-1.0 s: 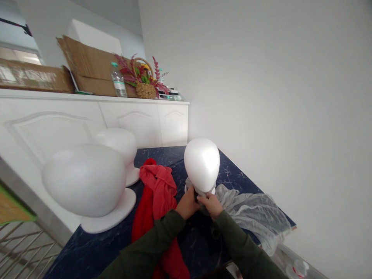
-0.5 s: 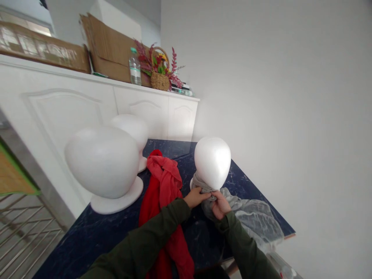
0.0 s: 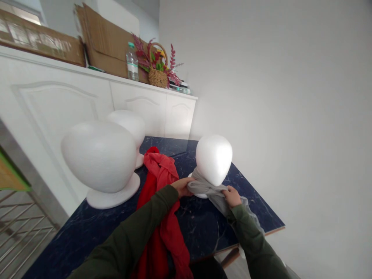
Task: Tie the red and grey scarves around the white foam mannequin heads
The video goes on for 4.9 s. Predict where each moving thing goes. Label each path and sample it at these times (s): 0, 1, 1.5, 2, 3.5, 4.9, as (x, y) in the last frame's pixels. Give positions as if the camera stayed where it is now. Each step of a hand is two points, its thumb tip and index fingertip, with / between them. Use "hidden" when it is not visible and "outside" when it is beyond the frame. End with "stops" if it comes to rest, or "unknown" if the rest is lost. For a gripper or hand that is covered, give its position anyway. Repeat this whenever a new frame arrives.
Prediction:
white foam mannequin head: (213, 160) (207, 156) (223, 141) stops
white foam mannequin head: (102, 160) (102, 160) (102, 160) (102, 160) (101, 164) (198, 173)
sheer grey scarf: (218, 195) (218, 197) (223, 169) (222, 166) (225, 171) (225, 171)
left hand: (197, 183)/(199, 185) (193, 177)/(197, 172) (215, 153)/(214, 150) (210, 157)/(207, 155) (107, 200)/(65, 185) (193, 233)/(185, 205)
right hand: (223, 190)/(224, 193) (212, 184)/(207, 179) (226, 157)/(223, 155) (225, 161)/(229, 156) unknown

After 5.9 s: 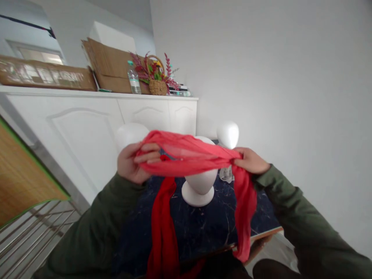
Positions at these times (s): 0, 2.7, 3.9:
white foam mannequin head: (199, 177) (199, 177) (241, 148)
coral red scarf: (195, 155) (192, 202) (233, 169)
left hand: (147, 142)/(143, 150) (179, 196)/(182, 194) (225, 164)/(224, 163)
right hand: (234, 162)/(229, 161) (204, 199)/(200, 195) (236, 171)/(243, 163)

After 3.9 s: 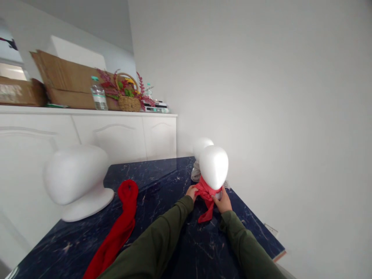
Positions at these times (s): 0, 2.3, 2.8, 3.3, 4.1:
white foam mannequin head: (78, 180) hidden (133, 215) stops
coral red scarf: (206, 196) (200, 199) stops
deep red scarf: (119, 229) outside outside outside (180, 250)
right hand: (213, 195)/(221, 185) outside outside (179, 270)/(170, 254) (171, 231)/(170, 229)

